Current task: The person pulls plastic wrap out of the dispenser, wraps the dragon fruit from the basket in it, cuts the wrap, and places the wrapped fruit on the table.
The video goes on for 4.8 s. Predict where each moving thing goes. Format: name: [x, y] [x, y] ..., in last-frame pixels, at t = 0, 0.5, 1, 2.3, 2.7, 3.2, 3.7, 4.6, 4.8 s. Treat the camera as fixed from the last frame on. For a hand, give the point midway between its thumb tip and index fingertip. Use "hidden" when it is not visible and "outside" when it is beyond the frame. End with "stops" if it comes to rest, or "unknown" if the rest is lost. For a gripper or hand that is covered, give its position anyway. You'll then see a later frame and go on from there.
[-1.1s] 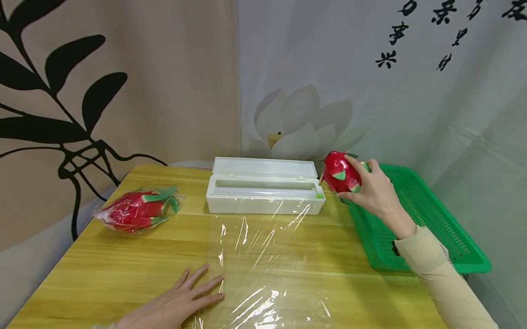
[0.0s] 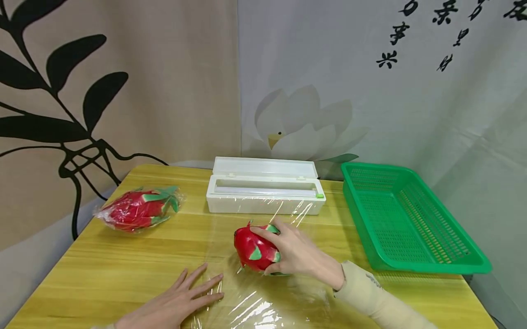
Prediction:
red dragon fruit: [259, 249] [259, 257] [265, 257] stops
clear plastic wrap sheet: [264, 278] [264, 278] [264, 278] [263, 276] [264, 268] [265, 255] [267, 250] stops
left hand: [212, 314] [213, 313] [213, 317] [205, 313] [210, 284] [222, 250] [235, 237] [244, 253] [245, 254]
right hand: [252, 251] [251, 260] [261, 259] [314, 311] [314, 279] [303, 253] [296, 249] [285, 261] [283, 268]

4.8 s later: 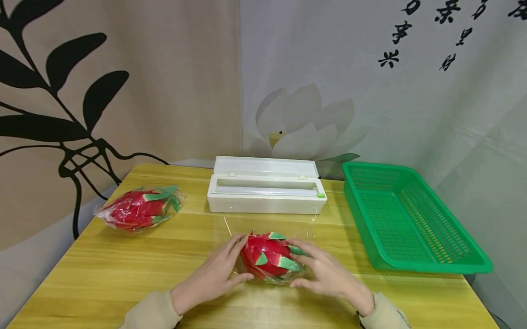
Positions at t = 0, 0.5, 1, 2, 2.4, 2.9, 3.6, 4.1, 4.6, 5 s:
red dragon fruit: [269, 255] [270, 249] [271, 238] [277, 223] [276, 224] [274, 231] [274, 235] stops
clear plastic wrap sheet: [269, 249] [269, 243] [269, 234] [274, 222] [274, 222] [273, 227] [271, 231] stops
left hand: [246, 254] [250, 241] [251, 225] [255, 207] [257, 206] [261, 224] [258, 228] [260, 218] [282, 197] [303, 192]
right hand: [284, 268] [285, 259] [282, 241] [296, 224] [295, 226] [292, 230] [308, 196] [312, 193] stops

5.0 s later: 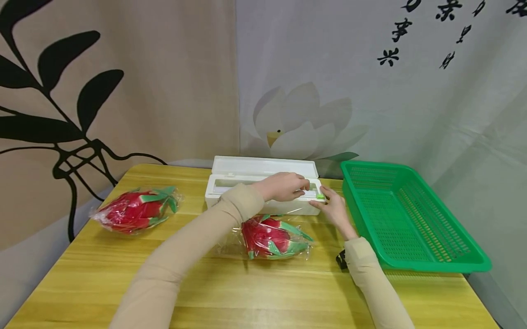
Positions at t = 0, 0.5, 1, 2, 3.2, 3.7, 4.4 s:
small green slide cutter: [319, 196] hidden hidden hidden [298, 195] [278, 197] hidden
left hand: [301, 193] [318, 202] [313, 200] [309, 199] [290, 196] [274, 199] [265, 198]

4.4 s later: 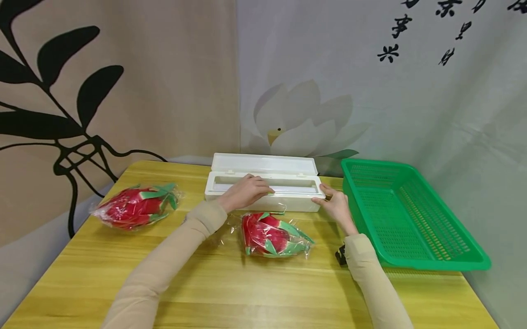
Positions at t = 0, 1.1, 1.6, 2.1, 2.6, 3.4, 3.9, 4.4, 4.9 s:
red dragon fruit: [272, 235] [272, 235] [272, 235] [272, 235] [268, 249] [265, 250] [265, 250] [266, 249] [270, 249]
clear plastic wrap sheet: [269, 232] [269, 232] [269, 232] [268, 228] [267, 238] [264, 249] [265, 250] [266, 249] [270, 249]
left hand: [266, 194] [215, 191] [215, 194] [217, 197] [218, 205] [217, 236] [231, 259] [236, 251] [242, 233]
right hand: [311, 191] [312, 191] [312, 191] [309, 197] [313, 207] [296, 253] [279, 274] [281, 263] [287, 240]

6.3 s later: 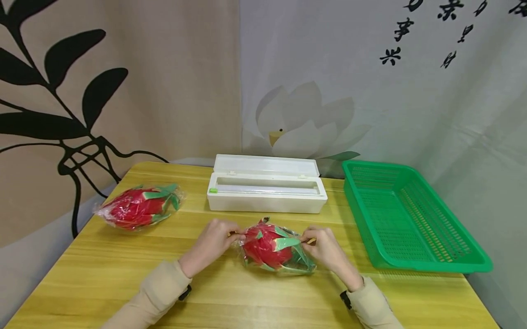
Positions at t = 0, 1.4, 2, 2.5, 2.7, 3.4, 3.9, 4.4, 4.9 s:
clear plastic wrap sheet: [273, 248] [274, 246] [272, 239] [272, 240] [272, 240] [271, 241] [273, 238] stops

